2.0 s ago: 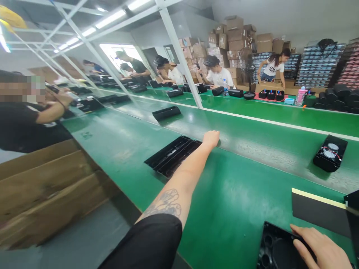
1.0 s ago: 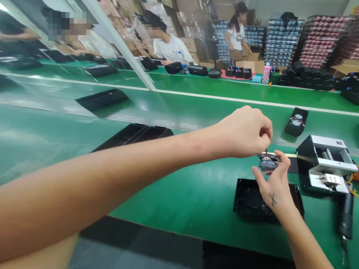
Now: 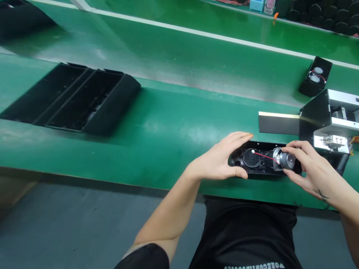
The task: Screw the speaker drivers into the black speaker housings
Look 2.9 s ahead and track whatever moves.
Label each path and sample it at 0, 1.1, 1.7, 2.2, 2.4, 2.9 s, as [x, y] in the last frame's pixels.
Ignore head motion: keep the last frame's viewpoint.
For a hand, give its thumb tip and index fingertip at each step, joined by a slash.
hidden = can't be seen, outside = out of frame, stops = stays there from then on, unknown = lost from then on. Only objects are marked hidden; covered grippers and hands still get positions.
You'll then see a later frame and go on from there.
silver speaker driver with red wire: [284, 160] [274, 158] [274, 159] [274, 159] [274, 159] [279, 156]
left hand: [250, 182]/[256, 137] [254, 158]/[251, 150] [248, 148]/[247, 154] [249, 150]/[247, 154] [254, 150]/[249, 154] [274, 159]/[273, 155]
right hand: [286, 167]/[282, 153] [275, 162]/[275, 153] [278, 163]/[275, 155] [277, 164]/[275, 155] [276, 163]/[273, 152] [299, 160]/[292, 150]

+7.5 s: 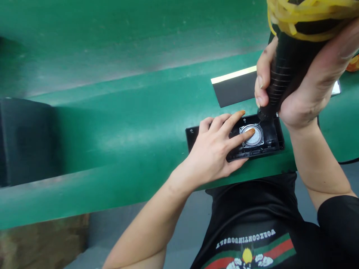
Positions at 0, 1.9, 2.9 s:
silver speaker driver with red wire: [252, 135] [251, 134] [263, 135]
black rectangular speaker housing: [236, 140] [233, 140] [250, 136]
left hand: [247, 156]/[253, 132] [233, 154]/[245, 136] [247, 157]/[259, 137]

